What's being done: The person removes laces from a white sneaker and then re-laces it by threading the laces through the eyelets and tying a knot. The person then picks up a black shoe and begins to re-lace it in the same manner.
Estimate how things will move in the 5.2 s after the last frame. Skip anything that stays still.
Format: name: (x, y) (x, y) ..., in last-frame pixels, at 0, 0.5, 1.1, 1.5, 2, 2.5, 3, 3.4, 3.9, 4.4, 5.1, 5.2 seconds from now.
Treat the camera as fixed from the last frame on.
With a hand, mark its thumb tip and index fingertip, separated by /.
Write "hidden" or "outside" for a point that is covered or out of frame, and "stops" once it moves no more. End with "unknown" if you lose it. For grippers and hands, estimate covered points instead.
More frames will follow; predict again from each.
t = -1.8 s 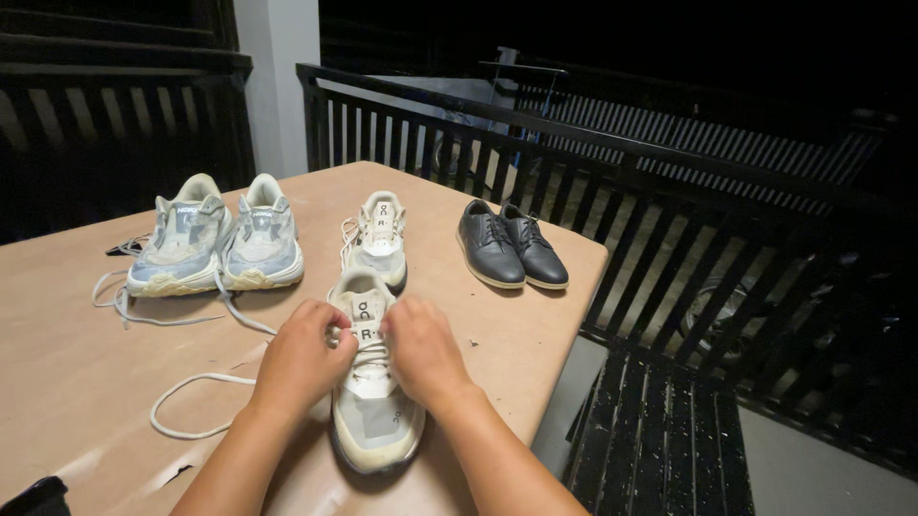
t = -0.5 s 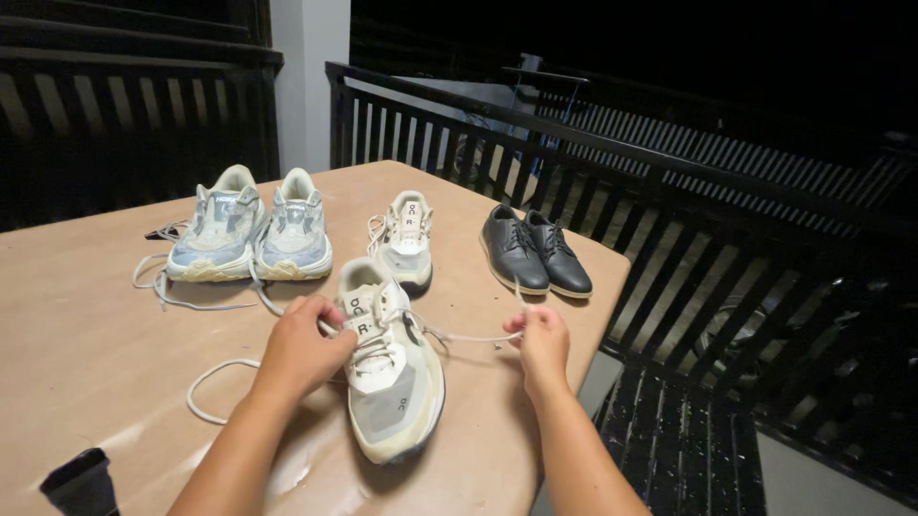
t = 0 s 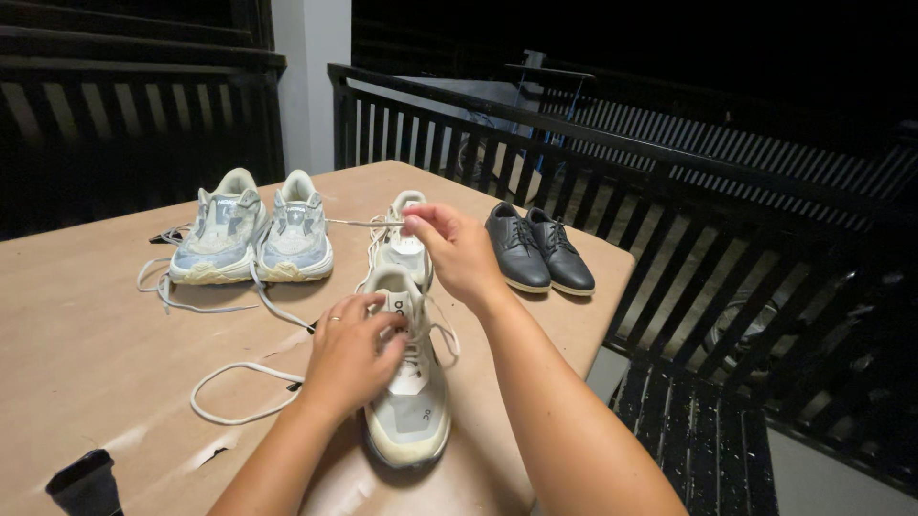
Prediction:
white sneaker: (406, 376) (405, 376) (404, 376) (392, 370) (397, 371) (396, 376) (393, 366) (404, 377) (402, 372) (393, 370) stops
white shoelace: (413, 351) (252, 364) (248, 366) (380, 361) (389, 360) (237, 366) (286, 361) (262, 367) (265, 367) (286, 367) (371, 352) (373, 351)
left hand: (399, 339)/(401, 325) (396, 330)/(389, 325) (410, 345)/(398, 320) (347, 385)/(347, 379) (385, 354)/(363, 331) (396, 348)/(385, 343) (191, 368)/(180, 368) (413, 350)/(405, 329) (391, 341)/(390, 333) (205, 335)/(200, 308) (359, 350)/(386, 327) (354, 349)/(378, 330)
right hand: (412, 222)/(405, 215) (420, 323)/(391, 306) (426, 326)/(405, 312) (428, 321)/(407, 313) (417, 320)/(400, 317) (428, 318)/(403, 310) (423, 321)/(406, 313) (425, 322)/(404, 314) (420, 323)/(404, 317) (420, 325)/(402, 317) (387, 351)/(386, 343) (388, 349)/(390, 346)

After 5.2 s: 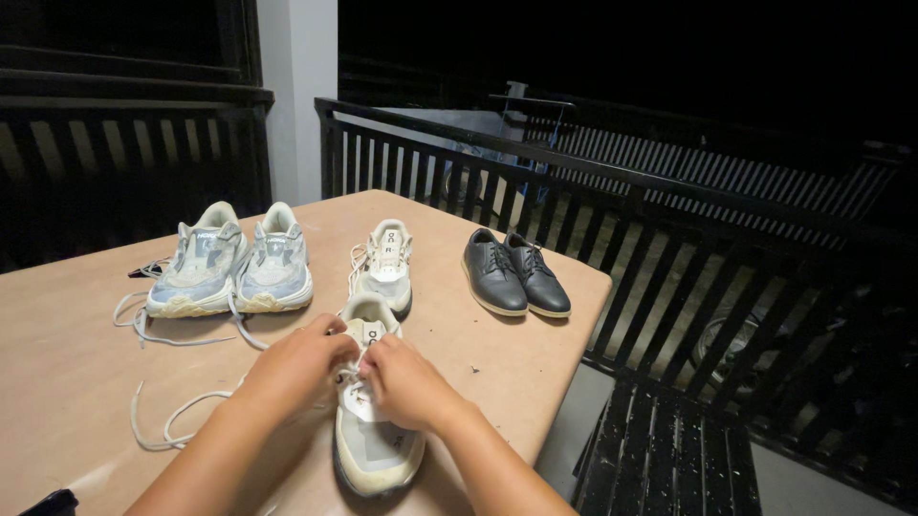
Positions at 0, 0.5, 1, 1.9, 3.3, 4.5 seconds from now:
white shoelace: (350, 378) (359, 379) (341, 375) (338, 374) (342, 392) (312, 416)
left hand: (331, 378)/(355, 358) (324, 367)/(340, 359) (329, 370)/(342, 359) (327, 363)/(340, 354) (317, 408)/(310, 398) (256, 509)/(262, 491)
right hand: (365, 376)/(367, 373) (409, 364)/(400, 374) (354, 381)/(363, 365) (350, 388)/(357, 378) (409, 360)/(391, 352) (406, 357)/(393, 350)

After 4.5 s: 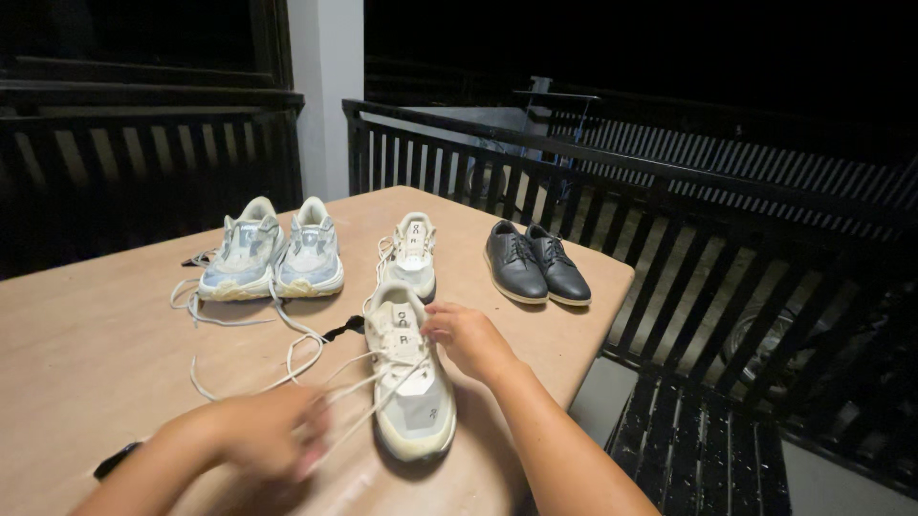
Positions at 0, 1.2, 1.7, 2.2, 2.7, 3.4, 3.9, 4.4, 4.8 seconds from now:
white sneaker: (409, 370) (406, 369) (406, 375) (403, 376) (407, 378) (405, 378) (408, 389) (400, 384) (410, 377)
white shoelace: (351, 387) (296, 395) (376, 367) (396, 375) (409, 350) (432, 367) (481, 373) (462, 392) (435, 405)
left hand: (305, 466)/(310, 452) (168, 421)/(175, 432) (361, 359)/(371, 347) (379, 368)/(390, 357) (394, 359)/(394, 353) (385, 346)/(401, 315) (434, 334)/(449, 313) (405, 361)/(419, 341) (412, 385)/(413, 369)
right hand: (436, 336)/(424, 330) (430, 336)/(422, 331) (426, 345)/(412, 336) (415, 365)/(407, 367) (408, 356)/(397, 359) (423, 332)/(408, 339) (422, 358)/(410, 338) (437, 300)/(419, 298) (438, 359)/(406, 338)

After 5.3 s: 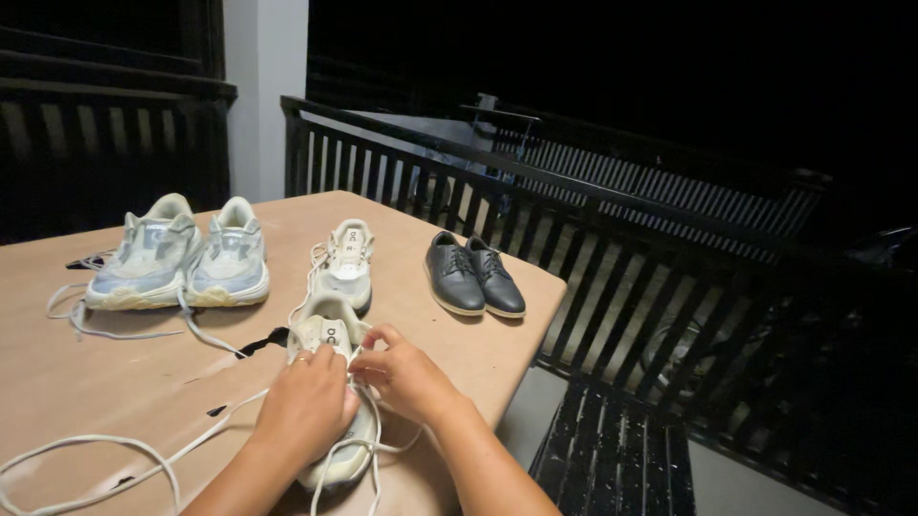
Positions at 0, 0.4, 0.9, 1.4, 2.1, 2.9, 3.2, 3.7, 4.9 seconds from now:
white shoelace: (366, 430) (362, 439) (352, 435) (361, 423) (359, 424) (353, 430) (356, 427) (347, 421) (367, 420)
left hand: (348, 393)/(339, 372) (353, 391)/(345, 362) (335, 401)/(335, 405) (339, 420)/(335, 415) (346, 416)/(345, 409) (337, 416)/(336, 409) (340, 416)/(339, 410) (316, 407)/(317, 416) (360, 404)/(355, 390)

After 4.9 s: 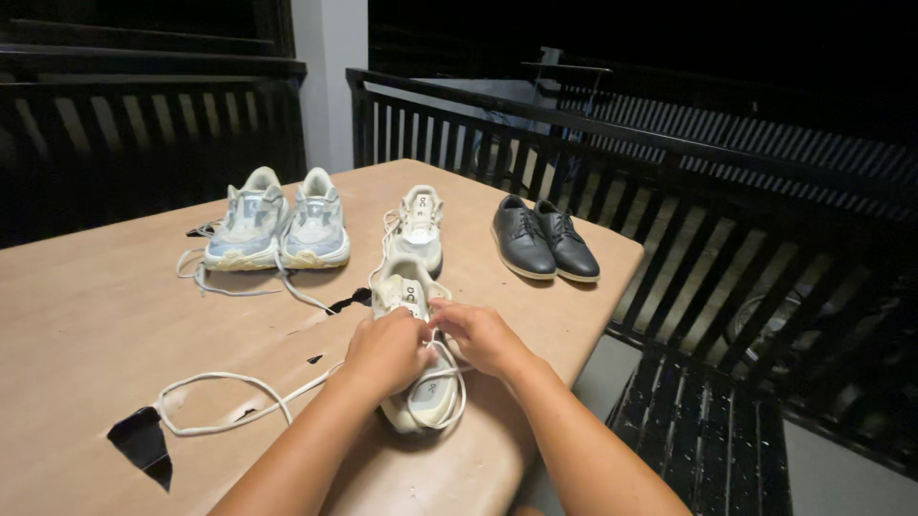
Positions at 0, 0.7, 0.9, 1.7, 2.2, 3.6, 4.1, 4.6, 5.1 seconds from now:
white sneaker: (416, 348) (404, 344) (398, 345) (395, 342) (406, 348) (396, 344) (394, 347) (398, 340) (406, 337)
white shoelace: (438, 371) (335, 349) (314, 364) (311, 360) (247, 379) (255, 381) (251, 389) (253, 390) (317, 373)
left hand: (431, 356)/(425, 343) (281, 357)/(300, 343) (302, 336)/(304, 320) (238, 297)/(243, 285) (408, 336)/(411, 324) (394, 345)/(403, 333) (398, 348)/(398, 339) (410, 348)/(396, 339) (318, 287)/(318, 294)
right hand: (442, 329)/(430, 322) (445, 334)/(434, 327) (445, 341)/(423, 327) (433, 329)/(427, 328) (435, 332)/(426, 327) (420, 342)/(412, 330) (426, 342)/(414, 329) (421, 338)/(412, 333) (442, 332)/(435, 323)

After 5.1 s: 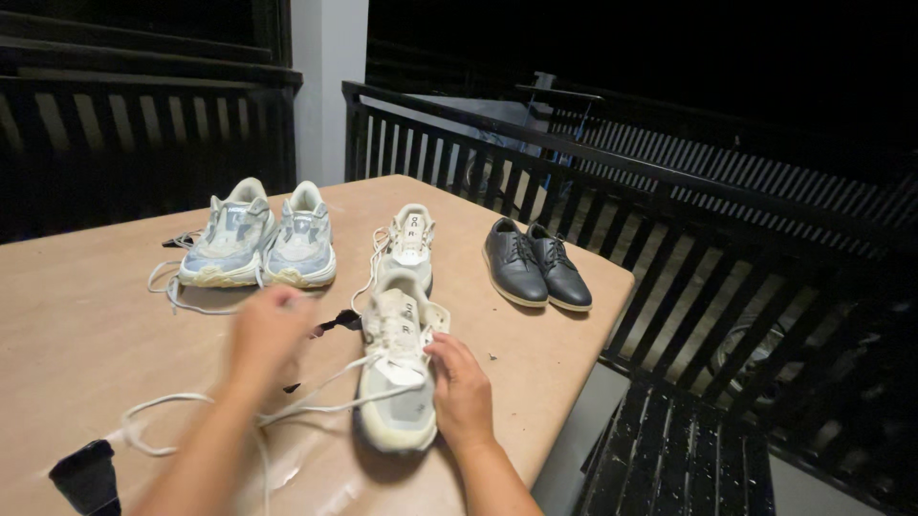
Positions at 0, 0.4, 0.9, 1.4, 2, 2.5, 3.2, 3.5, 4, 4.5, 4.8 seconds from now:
white sneaker: (397, 363) (390, 368) (391, 368) (391, 368) (373, 372) (381, 368) (378, 361) (385, 369) (374, 363) (385, 367) (387, 370)
white shoelace: (301, 398) (283, 405) (338, 419) (350, 414) (340, 408) (358, 393) (343, 404) (378, 389) (347, 402) (397, 379) (386, 388)
left hand: (307, 307)/(307, 313) (289, 348)/(291, 277) (378, 357)/(376, 344) (373, 359)/(370, 346) (356, 352)/(358, 342) (351, 347)/(349, 342) (357, 345)/(357, 339) (360, 351)/(357, 346) (358, 346)/(356, 340) (359, 347)/(356, 346) (374, 356)/(374, 348)
right hand: (435, 359)/(428, 348) (411, 375)/(402, 361) (388, 367)/(394, 362) (379, 362)/(385, 366) (375, 354)/(378, 334) (408, 334)/(401, 338) (363, 361)/(367, 347) (438, 332)/(434, 327) (368, 358)/(374, 338) (527, 304)/(525, 306) (432, 348)/(415, 327)

